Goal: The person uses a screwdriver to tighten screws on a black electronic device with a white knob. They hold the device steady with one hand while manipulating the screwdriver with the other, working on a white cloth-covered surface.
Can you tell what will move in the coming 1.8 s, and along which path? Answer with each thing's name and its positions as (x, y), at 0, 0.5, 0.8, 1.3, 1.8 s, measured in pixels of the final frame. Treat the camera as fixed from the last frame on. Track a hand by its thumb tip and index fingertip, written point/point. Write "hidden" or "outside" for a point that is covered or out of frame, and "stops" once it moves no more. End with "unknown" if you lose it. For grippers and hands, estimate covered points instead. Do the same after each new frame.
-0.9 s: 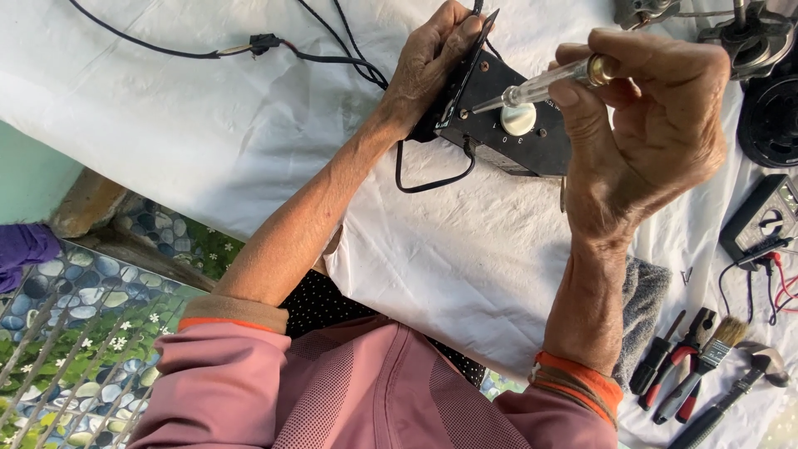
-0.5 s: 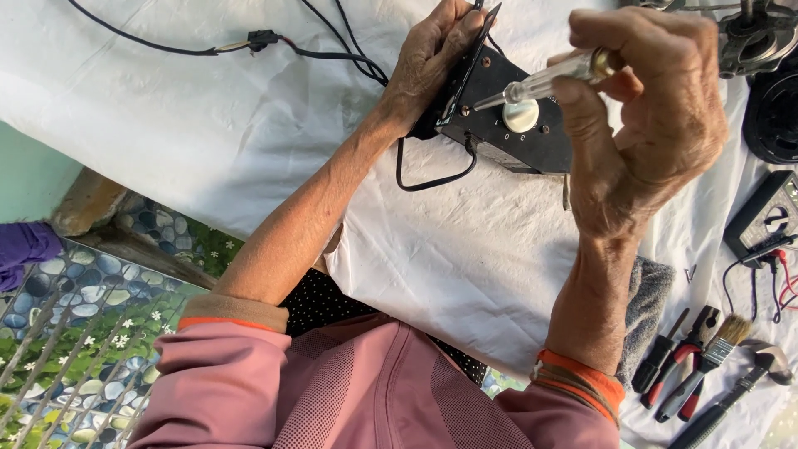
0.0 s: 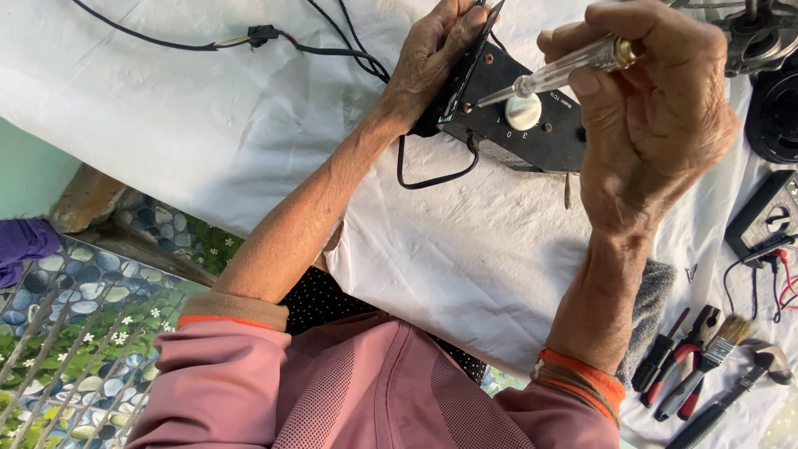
right hand: (573, 60)/(604, 23) (544, 62)/(617, 35) (562, 78)/(613, 41) (551, 67)/(596, 55) (555, 57)/(605, 40)

